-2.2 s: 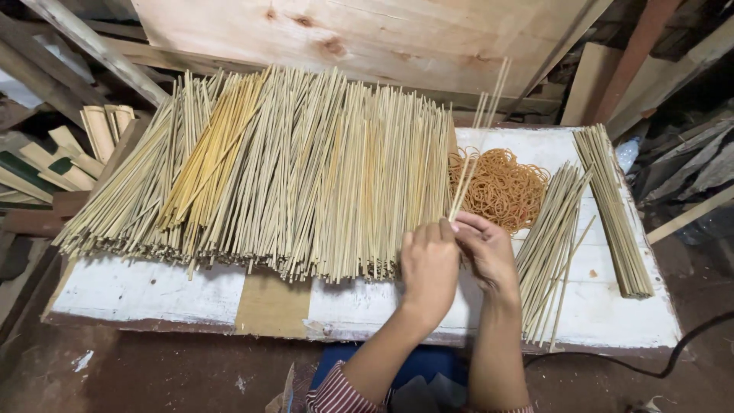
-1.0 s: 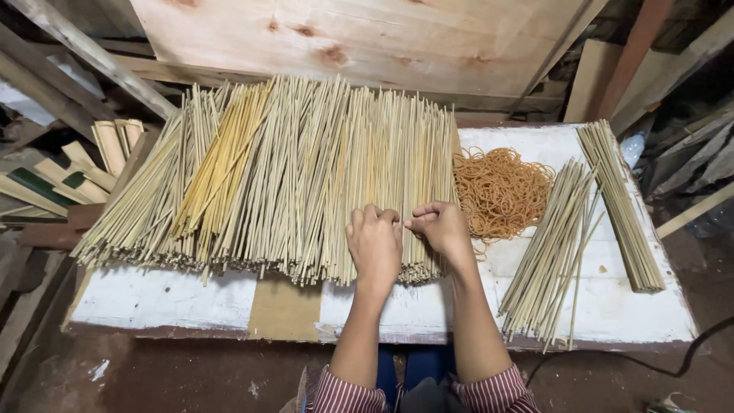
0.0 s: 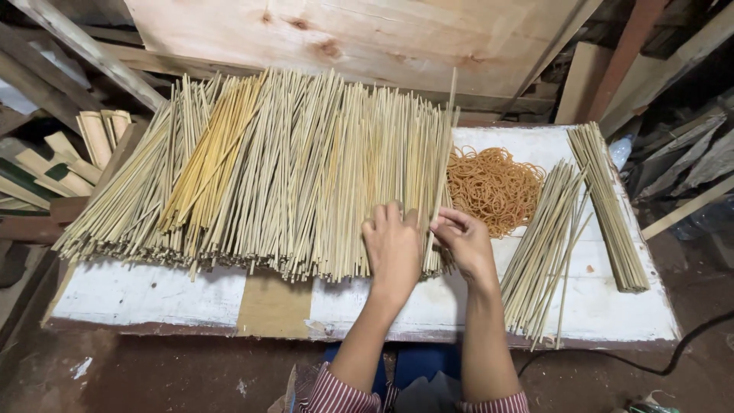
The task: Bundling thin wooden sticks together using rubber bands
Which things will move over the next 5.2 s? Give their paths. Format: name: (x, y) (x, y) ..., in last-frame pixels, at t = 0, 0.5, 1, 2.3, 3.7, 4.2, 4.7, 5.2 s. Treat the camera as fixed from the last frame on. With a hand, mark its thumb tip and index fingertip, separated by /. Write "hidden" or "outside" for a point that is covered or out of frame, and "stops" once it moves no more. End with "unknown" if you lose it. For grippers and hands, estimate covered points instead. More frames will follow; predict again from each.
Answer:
left hand: (416, 232)/(415, 223) (512, 296)/(527, 290) (398, 223)/(395, 221) (389, 232)/(389, 226) (512, 297)/(506, 295) (391, 225)/(390, 221) (387, 224)/(390, 219) (393, 226)/(391, 219)
right hand: (431, 226)/(439, 211) (531, 287)/(538, 276) (406, 218)/(403, 212) (397, 218)/(399, 216) (518, 278)/(530, 273) (399, 213)/(404, 204) (406, 220)/(398, 212) (390, 215)/(398, 215)

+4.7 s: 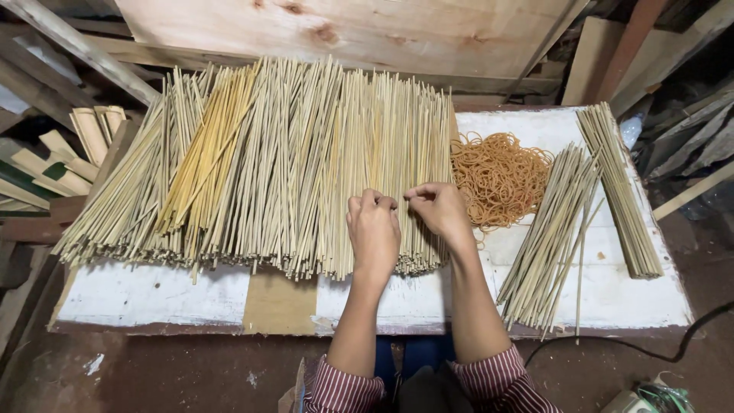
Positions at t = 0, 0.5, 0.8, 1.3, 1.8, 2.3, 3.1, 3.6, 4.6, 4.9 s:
few thin wooden sticks: hidden hidden (399, 161) (527, 186) hidden hidden hidden hidden hidden hidden
left hand: (392, 217)/(396, 212) (399, 219)/(397, 212) (412, 224)/(404, 218) (498, 272)/(497, 258) (511, 282)/(506, 277) (389, 220)/(389, 214) (391, 225)/(386, 217) (392, 225)/(389, 217) (512, 278)/(515, 268) (528, 291)/(526, 279)
right hand: (412, 212)/(403, 205) (395, 208)/(403, 207) (404, 199)/(408, 196) (497, 245)/(509, 230) (523, 260)/(533, 250) (394, 208)/(397, 201) (398, 212)/(405, 202) (401, 211)/(413, 200) (505, 262)/(520, 247) (533, 274)/(547, 268)

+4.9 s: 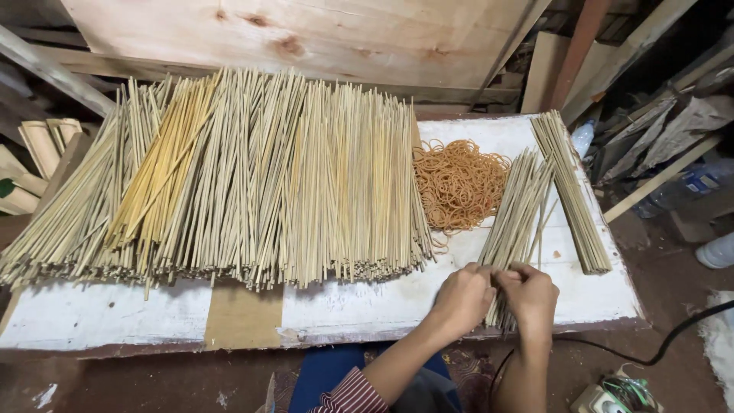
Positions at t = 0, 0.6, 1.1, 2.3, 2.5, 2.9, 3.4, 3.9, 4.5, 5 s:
left hand: (491, 291)/(489, 280) (366, 227)/(364, 218) (374, 233)/(366, 219) (491, 295)/(487, 292) (480, 284)/(476, 282) (370, 227)/(368, 221) (372, 227)/(369, 223) (377, 226)/(371, 223) (500, 297)/(491, 295) (380, 228)/(376, 222)
right hand: (497, 274)/(510, 268) (370, 215)/(379, 206) (367, 213)/(386, 204) (489, 272)/(499, 263) (488, 260)/(499, 255) (387, 222)/(394, 210) (376, 220)/(384, 204) (381, 216)/(387, 205) (500, 279)/(513, 261) (397, 218)/(394, 210)

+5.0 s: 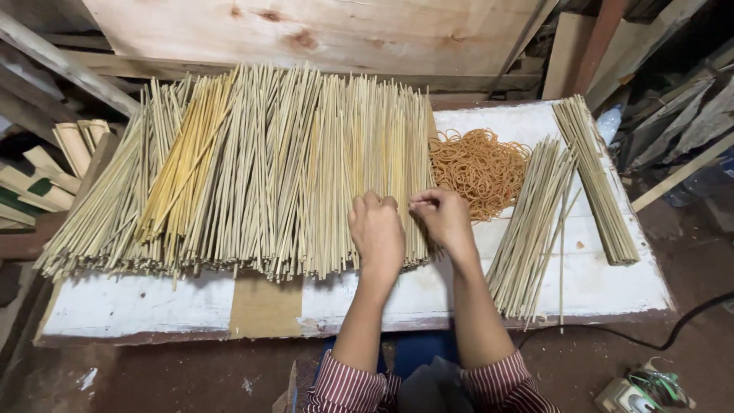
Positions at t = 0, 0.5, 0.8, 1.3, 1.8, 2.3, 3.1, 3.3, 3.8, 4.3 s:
few thin wooden sticks: hidden hidden hidden (400, 174) (424, 167) hidden hidden hidden hidden hidden
left hand: (395, 218)/(392, 213) (382, 219)/(382, 216) (383, 219)/(381, 213) (389, 221)/(390, 210) (423, 230)/(421, 225) (516, 273)/(505, 242) (540, 285)/(515, 248) (536, 282)/(513, 248) (545, 286)/(524, 242) (541, 296)/(501, 227)
right hand: (413, 208)/(410, 200) (390, 204)/(392, 193) (380, 206)/(397, 189) (406, 199)/(405, 193) (422, 224)/(429, 207) (517, 257)/(532, 255) (512, 233)/(529, 255) (507, 236)/(531, 253) (522, 234)/(528, 245) (522, 237)/(525, 238)

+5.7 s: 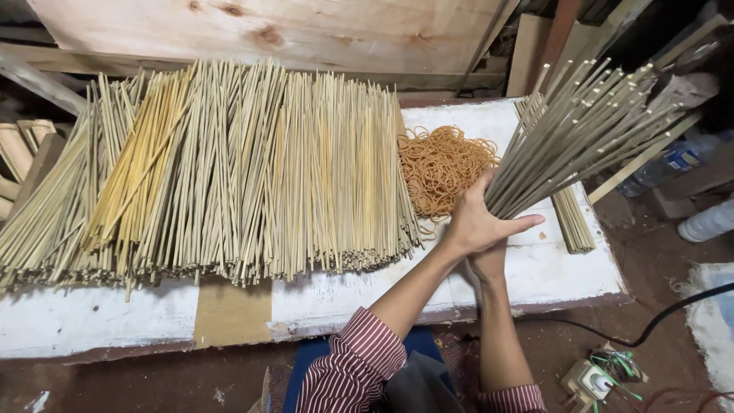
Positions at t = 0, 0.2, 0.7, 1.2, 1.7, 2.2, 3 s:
bundle of thin wooden sticks: (533, 172) (529, 173) (375, 247) (344, 328) (339, 327) (347, 330) (345, 341)
tan rubber band: hidden hidden hidden hidden (452, 238) (457, 245) (447, 284)
left hand: (535, 223)/(508, 179) (528, 215)/(513, 196) (447, 341)/(426, 349) (382, 321)/(377, 302) (375, 324)/(370, 298) (375, 329)/(375, 307) (376, 342)/(373, 308)
right hand: (448, 240)/(461, 216) (447, 239)/(458, 214) (468, 262)/(464, 247) (405, 281)/(409, 287) (450, 240)/(452, 232) (448, 252)/(452, 248) (445, 309)/(429, 260)

